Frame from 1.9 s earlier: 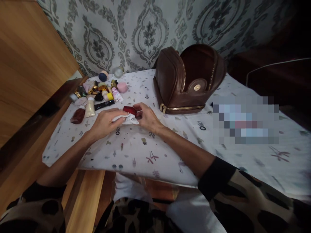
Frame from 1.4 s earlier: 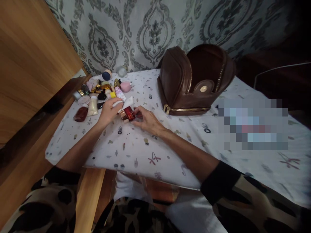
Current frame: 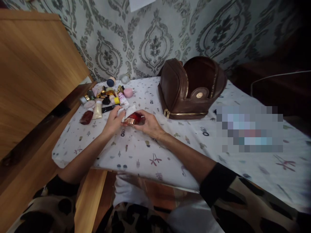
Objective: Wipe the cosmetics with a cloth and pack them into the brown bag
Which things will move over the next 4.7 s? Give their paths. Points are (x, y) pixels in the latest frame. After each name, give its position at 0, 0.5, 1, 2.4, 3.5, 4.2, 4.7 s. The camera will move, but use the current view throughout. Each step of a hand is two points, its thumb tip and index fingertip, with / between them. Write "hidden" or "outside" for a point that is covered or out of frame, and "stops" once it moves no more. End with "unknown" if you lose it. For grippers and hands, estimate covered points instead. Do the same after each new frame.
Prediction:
red round cosmetic jar: (134, 119) (136, 118) (136, 119) (135, 125) (142, 111) (138, 113) (141, 109)
white wiping cloth: (127, 112) (130, 122) (125, 116) (132, 118) (142, 122) (138, 126) (140, 122)
left hand: (127, 110)/(126, 112) (129, 120)/(128, 120) (126, 114)/(125, 113) (129, 116)/(127, 116) (139, 119)/(138, 118) (138, 120)/(138, 108) (139, 117)/(139, 102)
right hand: (131, 125)/(132, 116) (131, 126)/(130, 113) (131, 125)/(133, 112) (128, 130)/(129, 115) (147, 106)/(138, 111) (138, 108)/(135, 110) (143, 104)/(137, 106)

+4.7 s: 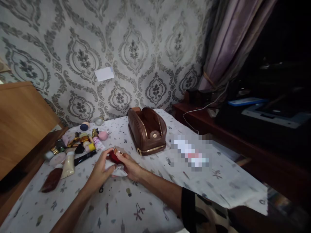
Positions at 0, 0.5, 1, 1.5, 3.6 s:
red round cosmetic jar: (115, 156) (119, 156) (129, 146) (148, 112) hidden
white wiping cloth: (117, 170) (135, 176) stops
left hand: (115, 164)/(113, 149) (124, 159)/(121, 151) (133, 145)/(128, 140) (152, 111)/(148, 108) (136, 109)/(136, 107)
right hand: (116, 154)/(111, 153) (112, 164)/(119, 158) (126, 169)/(129, 151) (129, 169)/(127, 165) (132, 158)/(131, 161)

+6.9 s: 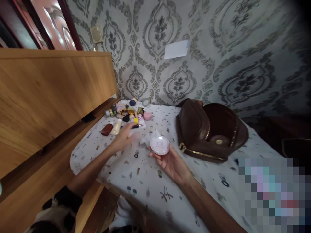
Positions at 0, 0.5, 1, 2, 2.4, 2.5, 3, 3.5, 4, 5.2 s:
white wiping cloth: (147, 140) (147, 140) (147, 140) (147, 140) (162, 139) (170, 139) (165, 145) (168, 141) (176, 143) (167, 141)
round pink compact with clear lid: (159, 144) (170, 141) (170, 141) (172, 141) (174, 142) (173, 142) (163, 148) (171, 139) (174, 140) (175, 140)
left hand: (136, 135)/(137, 126) (111, 123)/(110, 119) (112, 117)/(115, 110) (140, 128)/(142, 124) (158, 135)/(156, 138) (165, 138)/(164, 140) (163, 132)/(160, 138) (168, 146)/(170, 133) (166, 148)/(177, 141) (167, 144)/(167, 140)
right hand: (165, 143)/(156, 141) (177, 138)/(165, 138) (176, 139)/(169, 137) (182, 137)/(168, 137) (187, 137)/(169, 140) (185, 137)/(167, 142) (167, 144)/(160, 140) (167, 138)/(173, 134) (178, 137)/(176, 137) (173, 140)/(176, 136)

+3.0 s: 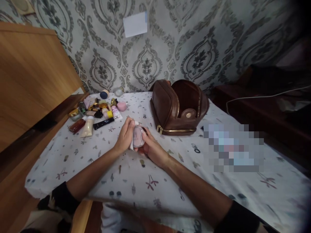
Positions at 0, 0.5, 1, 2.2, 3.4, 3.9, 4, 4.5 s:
white wiping cloth: (133, 134) (136, 128) (144, 128) (138, 128) (135, 127) (136, 127) (136, 128) (136, 135)
round pink compact with clear lid: (138, 137) (146, 125) (149, 125) (150, 124) (142, 128) (143, 125) (143, 125) (146, 125)
left hand: (135, 119)/(135, 126) (144, 132)/(143, 118) (142, 135)/(151, 125) (143, 131)/(143, 126) (144, 128)/(144, 123) (145, 135)/(142, 120) (144, 134)/(142, 122) (144, 134)/(143, 126)
right hand: (141, 130)/(136, 128) (141, 124)/(147, 118) (152, 120)/(150, 121) (147, 125)/(150, 119) (137, 139)/(143, 121) (145, 127)/(144, 119) (145, 127)/(145, 119) (142, 130)/(150, 116)

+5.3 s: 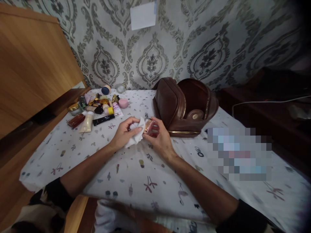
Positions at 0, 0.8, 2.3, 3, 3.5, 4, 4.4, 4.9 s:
white wiping cloth: (136, 132) (140, 127) hidden (132, 136) (132, 135) (137, 130) (135, 131) (147, 130)
round pink compact with clear lid: (148, 127) (145, 130) (140, 132) (140, 135) (138, 131) (142, 129) (142, 133) (152, 126)
left hand: (142, 127)/(141, 123) (141, 126)/(146, 119) unknown
right hand: (142, 134)/(149, 118) (140, 133)/(143, 124) (135, 138)/(143, 123) (131, 144)/(144, 121) (136, 136)/(139, 126) (144, 128)/(140, 130) (145, 125)/(141, 133) (154, 120)/(146, 125)

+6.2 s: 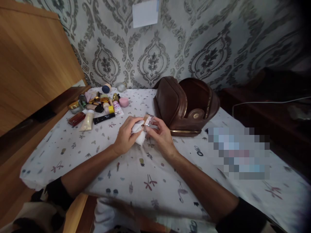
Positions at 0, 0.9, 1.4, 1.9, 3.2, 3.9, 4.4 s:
white wiping cloth: (139, 132) (136, 134) (130, 128) (136, 129) (138, 136) (138, 133) (131, 124)
round pink compact with clear lid: (148, 123) (144, 130) (144, 131) (196, 70) hidden hidden hidden
left hand: (142, 127)/(145, 119) (140, 120)/(136, 126) (136, 119)/(132, 126) (141, 121)/(136, 125) (143, 128)/(138, 129) (141, 126)/(139, 126) (131, 122)/(132, 123)
right hand: (145, 127)/(150, 118) (152, 122)/(144, 129) (146, 128)/(147, 132) (199, 71)/(200, 71) (174, 96)/(177, 93) (150, 108)/(151, 114) (133, 126)/(136, 134)

